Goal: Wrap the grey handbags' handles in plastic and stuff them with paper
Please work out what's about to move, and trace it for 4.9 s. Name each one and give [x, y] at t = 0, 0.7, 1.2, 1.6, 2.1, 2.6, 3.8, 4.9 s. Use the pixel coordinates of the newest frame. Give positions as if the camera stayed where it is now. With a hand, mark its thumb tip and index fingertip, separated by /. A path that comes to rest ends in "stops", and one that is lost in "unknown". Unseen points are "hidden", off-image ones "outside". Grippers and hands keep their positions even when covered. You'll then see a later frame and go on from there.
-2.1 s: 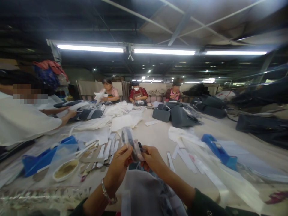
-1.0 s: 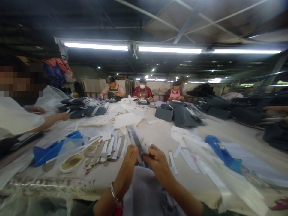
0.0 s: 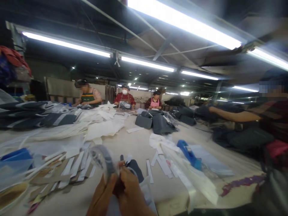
grey strap in clear plastic: [106, 161] [104, 178] [101, 194] outside outside outside [123, 204] [125, 213]
left hand: [116, 175]/[118, 167] [111, 182]/[115, 178] [109, 196]/[117, 195] [105, 209]/[117, 210] [110, 202]/[123, 215] [117, 198]/[125, 206] [124, 200]/[127, 199] [113, 172]/[116, 162]
right hand: [115, 186]/[110, 185] [105, 207]/[100, 200] outside/[95, 208] outside outside outside outside outside

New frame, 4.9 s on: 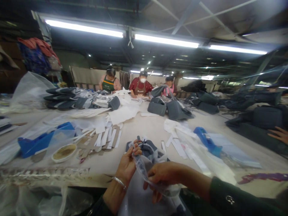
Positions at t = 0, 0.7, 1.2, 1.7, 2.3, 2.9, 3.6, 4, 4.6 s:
grey strap in clear plastic: [146, 175] [144, 150] [140, 149] [139, 147] [138, 146] [139, 150] [137, 145] [135, 147] [135, 151]
left hand: [134, 146]/[136, 139] [151, 157]/[155, 157] [126, 131]/[136, 132] [141, 144]/[142, 144] [143, 151]/[144, 151] [142, 157]/[144, 152] [139, 158]/[140, 153] [140, 157]/[140, 151] [137, 163]/[141, 159]
right hand: [150, 186]/[150, 190] [135, 124]/[138, 124] [136, 165]/[134, 169] [139, 143]/[138, 141] [141, 153]/[144, 160] [142, 161]/[140, 166] [141, 159]/[144, 169] [137, 174]/[138, 170] [139, 179]/[140, 184]

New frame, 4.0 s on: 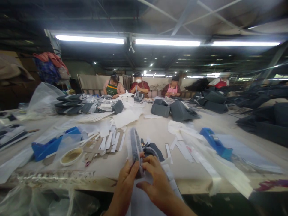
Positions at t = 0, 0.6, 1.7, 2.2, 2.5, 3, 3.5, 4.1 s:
grey strap in clear plastic: [135, 150] [136, 154] [136, 169] [138, 173] [138, 174] [139, 177] stops
left hand: [140, 161]/[142, 154] [138, 166]/[142, 162] [136, 166]/[144, 168] unknown
right hand: [139, 178]/[140, 174] [140, 183]/[141, 188] [137, 191]/[135, 194] unknown

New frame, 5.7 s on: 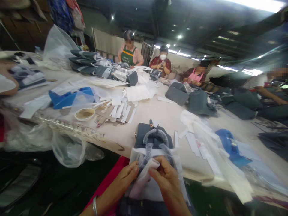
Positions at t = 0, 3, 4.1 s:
grey strap in clear plastic: [145, 159] [141, 159] [139, 162]
cardboard strip: hidden [192, 127] [149, 169]
left hand: [141, 169]/[145, 163] [142, 165]/[144, 167] [138, 165]/[131, 161]
right hand: [151, 169]/[151, 169] [198, 132]/[197, 131] [153, 174]/[152, 172]

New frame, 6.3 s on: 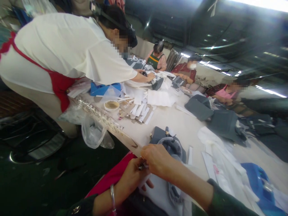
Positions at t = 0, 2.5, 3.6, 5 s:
grey strap in clear plastic: [143, 174] [156, 168] [153, 169] [152, 169]
cardboard strip: [142, 164] [155, 164] [153, 170] [155, 163]
left hand: [155, 166]/[156, 166] [166, 173]/[156, 162] [155, 175]/[155, 174] [153, 168]/[151, 163]
right hand: [148, 162]/[147, 164] [254, 204]/[251, 207] [160, 184]/[159, 178] [197, 176]/[192, 165]

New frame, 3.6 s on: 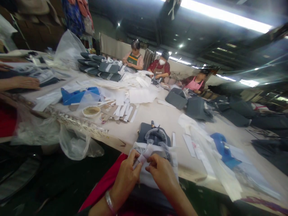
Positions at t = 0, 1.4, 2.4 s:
grey handbag with white wrapping: [151, 168] [151, 168] [152, 149]
grey strap in clear plastic: [142, 159] [141, 159] [145, 151]
cardboard strip: [141, 160] [143, 153] [145, 152]
left hand: [142, 162]/[142, 162] [140, 157]/[139, 154] [143, 129]/[147, 127]
right hand: [148, 168]/[146, 164] [174, 151]/[170, 144] [164, 131]/[161, 132]

